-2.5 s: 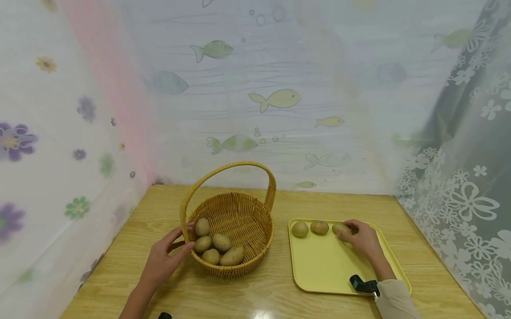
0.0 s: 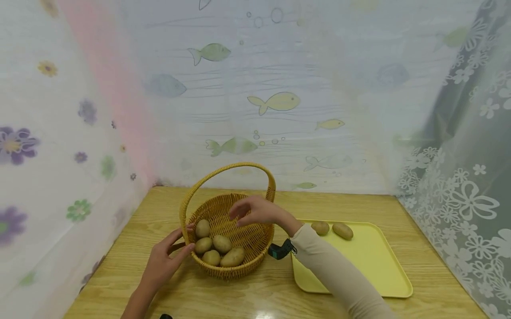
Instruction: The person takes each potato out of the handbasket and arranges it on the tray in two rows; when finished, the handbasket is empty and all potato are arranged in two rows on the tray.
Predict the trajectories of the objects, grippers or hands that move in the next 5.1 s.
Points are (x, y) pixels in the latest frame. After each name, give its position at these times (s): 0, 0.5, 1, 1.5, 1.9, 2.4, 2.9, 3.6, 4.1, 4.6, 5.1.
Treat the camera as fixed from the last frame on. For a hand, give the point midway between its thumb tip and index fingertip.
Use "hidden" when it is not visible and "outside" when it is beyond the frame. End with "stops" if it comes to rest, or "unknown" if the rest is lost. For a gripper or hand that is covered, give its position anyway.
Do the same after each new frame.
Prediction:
oval pale potato: (222, 244) (222, 244) (222, 244) (221, 241) (226, 235) (225, 233) (231, 220) (241, 218) (250, 216) (264, 214) (273, 213)
right hand: (230, 220) (219, 227) (216, 233) (217, 238) (220, 234) (219, 233) (225, 222) (233, 219) (243, 217) (258, 213) (267, 213)

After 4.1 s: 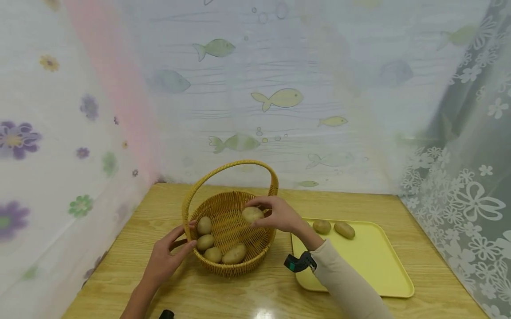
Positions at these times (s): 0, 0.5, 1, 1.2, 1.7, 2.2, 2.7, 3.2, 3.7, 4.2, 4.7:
oval pale potato: (253, 214) (267, 212) (276, 211) (280, 211) (289, 211) (302, 210) (317, 212) (335, 214) (349, 216) (359, 220) (364, 228)
right hand: (246, 215) (260, 212) (270, 211) (274, 211) (282, 210) (296, 209) (310, 211) (329, 212) (342, 212) (352, 216) (357, 223)

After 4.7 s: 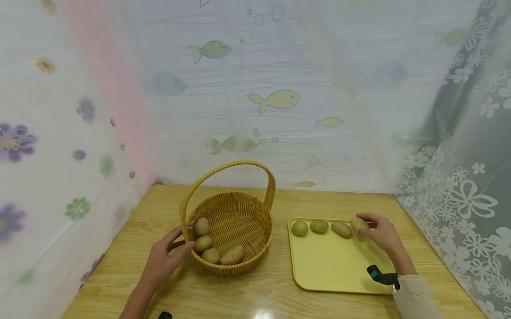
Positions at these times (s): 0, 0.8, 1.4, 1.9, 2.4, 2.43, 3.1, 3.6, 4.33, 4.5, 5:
right hand: (354, 223) (357, 228) (350, 214) (314, 209) (273, 210) (270, 210) (232, 209) (218, 211) (204, 214) (202, 217) (204, 223)

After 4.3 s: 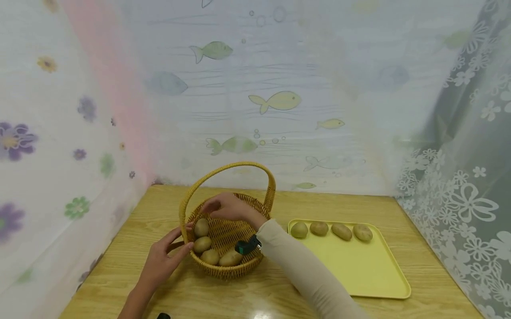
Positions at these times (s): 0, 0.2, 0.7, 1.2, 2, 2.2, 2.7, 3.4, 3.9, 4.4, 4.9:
roundish pale potato: (202, 227) (202, 227) (203, 228) (205, 228) (214, 228) (214, 229) (214, 220) (224, 213) (229, 211) (235, 213) (245, 215)
right hand: (204, 214) (201, 218) (203, 224) (204, 226) (209, 227) (208, 229) (208, 222) (217, 214) (222, 213) (228, 214) (239, 216)

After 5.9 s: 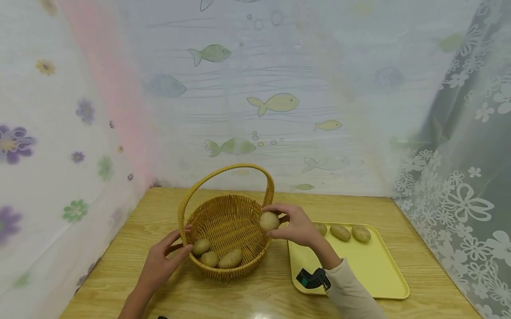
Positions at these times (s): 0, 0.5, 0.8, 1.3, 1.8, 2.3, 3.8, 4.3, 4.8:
roundish pale potato: (269, 222) (278, 226) (283, 228) (294, 233) (299, 240) (300, 245) (300, 252) stops
right hand: (262, 222) (270, 227) (276, 228) (287, 232) (293, 239) (295, 245) (293, 234) (259, 228) (232, 237)

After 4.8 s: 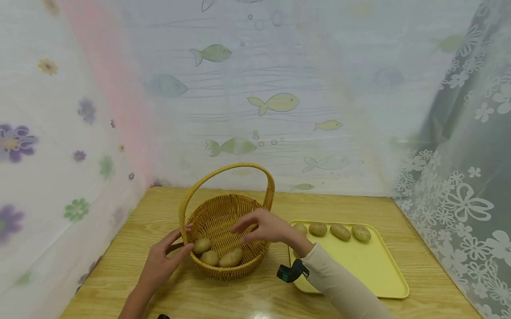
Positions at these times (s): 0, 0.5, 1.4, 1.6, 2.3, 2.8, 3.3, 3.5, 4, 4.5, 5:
long pale potato: (231, 258) (231, 258) (229, 257) (226, 247) (222, 238) (221, 227) (230, 223) (236, 222) (249, 218) (261, 216) (275, 221)
right hand: (233, 236) (220, 241) (224, 254) (221, 245) (219, 236) (218, 227) (226, 223) (232, 221) (244, 217) (259, 215) (271, 219)

